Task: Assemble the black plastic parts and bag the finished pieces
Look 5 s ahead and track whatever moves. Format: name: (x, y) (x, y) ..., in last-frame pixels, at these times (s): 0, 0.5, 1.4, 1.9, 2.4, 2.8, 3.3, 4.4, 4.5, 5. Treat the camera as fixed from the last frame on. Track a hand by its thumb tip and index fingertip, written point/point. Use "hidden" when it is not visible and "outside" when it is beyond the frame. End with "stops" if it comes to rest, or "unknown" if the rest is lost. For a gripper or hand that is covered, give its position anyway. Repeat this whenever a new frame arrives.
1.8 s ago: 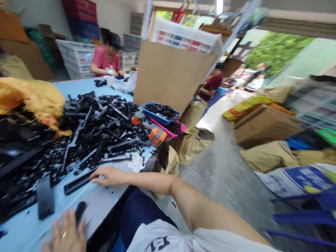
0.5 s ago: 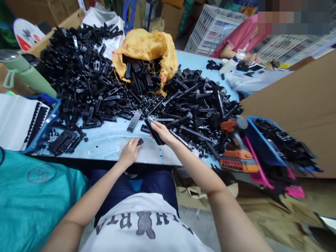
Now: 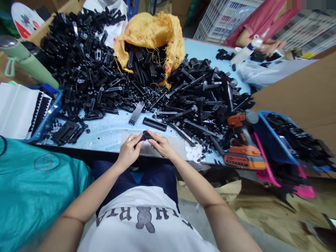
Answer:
flat black pronged plate: (150, 137) (148, 139) (151, 140) (151, 137) (142, 139) (140, 142) (149, 141) stops
short black plastic link: (143, 137) (142, 136) hidden hidden hidden hidden hidden (139, 150) stops
long black plastic arm: hidden hidden (174, 142) (166, 149) (157, 151) (157, 149) (160, 147) (169, 150) stops
left hand: (142, 141)/(144, 133) (141, 141)/(144, 133) (159, 140)/(155, 138) (152, 139)/(153, 133) (153, 141)/(154, 138) (154, 154)/(152, 139) (160, 130)/(158, 125) (156, 116)/(155, 115) (145, 120)/(146, 118) (135, 138)/(136, 137)
right hand: (148, 142)/(144, 131) (147, 144)/(144, 131) (162, 151)/(165, 152) (169, 155)/(172, 151) (162, 155)/(164, 151) (160, 151)/(163, 148) (164, 148)/(165, 144) (186, 136)/(185, 134) (182, 134)/(180, 131) (175, 131)/(174, 130)

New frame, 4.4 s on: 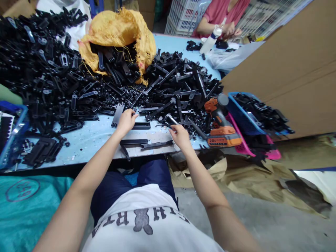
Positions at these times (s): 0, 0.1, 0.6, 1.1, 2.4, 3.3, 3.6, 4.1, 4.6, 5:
folded black plastic stand: (141, 126) (141, 126) (141, 126) (141, 126) (141, 126) (141, 126) (133, 125) (124, 120) stops
flat black pronged plate: (134, 141) (134, 141) (134, 141) (135, 142) (127, 145) (156, 188) (128, 145) (125, 124) stops
flat black pronged plate: hidden hidden hidden hidden hidden hidden hidden (143, 142) (140, 136) (138, 134)
left hand: (136, 115)/(135, 114) (126, 121)/(127, 119) (118, 141)/(120, 140) (141, 148)/(141, 139) (127, 152)/(125, 155) (141, 148)/(145, 143) (140, 150)/(135, 135) (88, 121)/(92, 120) (125, 135)/(127, 129) (127, 135)/(128, 127)
right hand: (169, 129)/(168, 127) (165, 128)/(163, 125) (157, 126)/(157, 125) (148, 140)/(147, 142) (122, 150)/(118, 142) (140, 159)/(127, 154) (134, 126)/(128, 116) (145, 147)/(145, 142) (135, 130)/(132, 123) (135, 135)/(131, 123)

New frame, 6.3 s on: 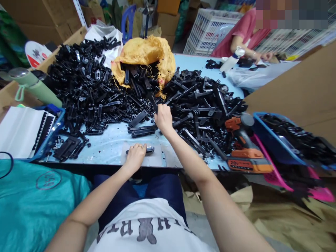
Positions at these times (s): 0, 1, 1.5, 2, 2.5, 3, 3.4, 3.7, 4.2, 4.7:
long black plastic arm: (155, 105) (162, 156) (160, 156) (164, 156) (164, 156) (164, 156) (164, 156) (164, 156) (166, 160) (167, 160)
left hand: (142, 152)/(146, 146) (156, 162)/(152, 152) (132, 113)/(136, 112) (139, 109)/(139, 109) (127, 146)/(130, 144) (127, 150)/(133, 146) (128, 151)/(134, 148) (128, 150)/(133, 148) (135, 155)/(132, 149) (139, 160)/(137, 161)
right hand: (157, 113)/(159, 106) (161, 158)/(163, 155) (163, 160)/(166, 156) (158, 120)/(157, 121) (158, 116)/(155, 114) (162, 146)/(161, 146) (160, 151)/(158, 153) (158, 152)/(158, 154) (137, 159)/(131, 149) (141, 162)/(136, 151)

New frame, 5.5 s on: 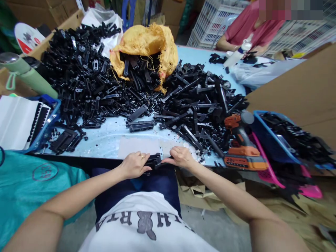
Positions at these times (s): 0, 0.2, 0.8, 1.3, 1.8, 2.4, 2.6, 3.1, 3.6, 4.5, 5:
flat black pronged plate: (137, 113) (137, 113) (135, 117) (146, 111) (152, 146) (155, 140) (152, 141) (154, 144) (150, 141) (144, 146) (139, 147)
flat black pronged plate: (151, 162) (152, 171) (143, 146) (137, 130) stops
long black plastic arm: (164, 162) (162, 175) hidden hidden hidden hidden hidden hidden hidden hidden hidden
short black plastic link: hidden hidden hidden hidden hidden (139, 153) (141, 149) (145, 141) (144, 139) hidden hidden
long black plastic arm: hidden hidden hidden hidden hidden hidden hidden hidden hidden (178, 125) (155, 156)
left hand: (153, 168)/(150, 156) (148, 162)/(143, 167) (151, 155)/(148, 142) (123, 119)/(125, 118) (117, 123)/(116, 121) (137, 153)/(141, 151) (136, 149)/(139, 148) (144, 144)/(147, 136) (143, 143)/(145, 134) (145, 148)/(148, 145) (157, 162)/(154, 146)
right hand: (162, 164)/(173, 159) (168, 179)/(174, 170) (138, 122)/(134, 116) (149, 118)/(149, 112) (154, 151)/(153, 144) (154, 145)/(157, 132) (150, 143)/(148, 135) (151, 144)/(148, 134) (148, 146)/(147, 133) (177, 131)/(175, 127) (160, 158)/(163, 155)

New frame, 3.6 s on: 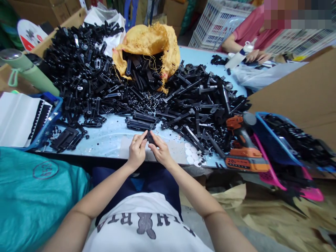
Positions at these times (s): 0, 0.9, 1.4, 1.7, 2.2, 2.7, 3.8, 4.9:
flat black pronged plate: (151, 139) (145, 144) (140, 145) (140, 147) (139, 146) stops
short black plastic link: (145, 137) hidden hidden hidden hidden hidden (127, 154) hidden
long black plastic arm: hidden (179, 123) (156, 154) (155, 153) (154, 152) (158, 148) stops
left hand: (144, 141)/(147, 132) (146, 147)/(149, 144) (157, 160)/(155, 145) (155, 157)/(152, 147) (155, 159)/(153, 146) (156, 131)/(156, 127) (126, 125)/(125, 123) (134, 150)/(134, 142)
right hand: (149, 144)/(148, 131) (178, 129)/(176, 125) (160, 156)/(164, 153) (161, 155)/(163, 152) (159, 155)/(162, 151) (186, 151)/(183, 143) (162, 124)/(160, 123) (146, 150)/(143, 146)

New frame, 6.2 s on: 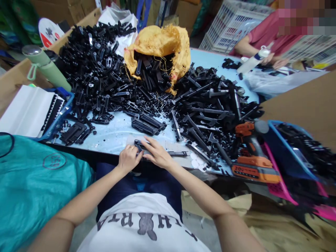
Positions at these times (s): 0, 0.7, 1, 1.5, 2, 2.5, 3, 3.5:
flat black pronged plate: (142, 146) (155, 187) (155, 166) (150, 136) (149, 134) (151, 133) (148, 134) (148, 134)
long black plastic arm: (174, 153) (171, 195) hidden hidden hidden hidden hidden hidden
flat black pronged plate: hidden hidden hidden hidden (149, 98) (159, 144) (163, 149) (157, 143)
left hand: (141, 151)/(138, 150) (151, 175)/(158, 176) (155, 160)/(156, 147) (148, 141)/(152, 138) (131, 100)/(126, 100) (149, 138)/(151, 133) (142, 142)/(145, 136) (152, 145)/(155, 137)
right hand: (146, 154)/(144, 141) (178, 181)/(168, 183) (147, 145)/(140, 139) (146, 110)/(147, 103) (156, 109)/(156, 102) (163, 149)/(160, 140) (164, 155)/(163, 146) (158, 147)/(153, 136)

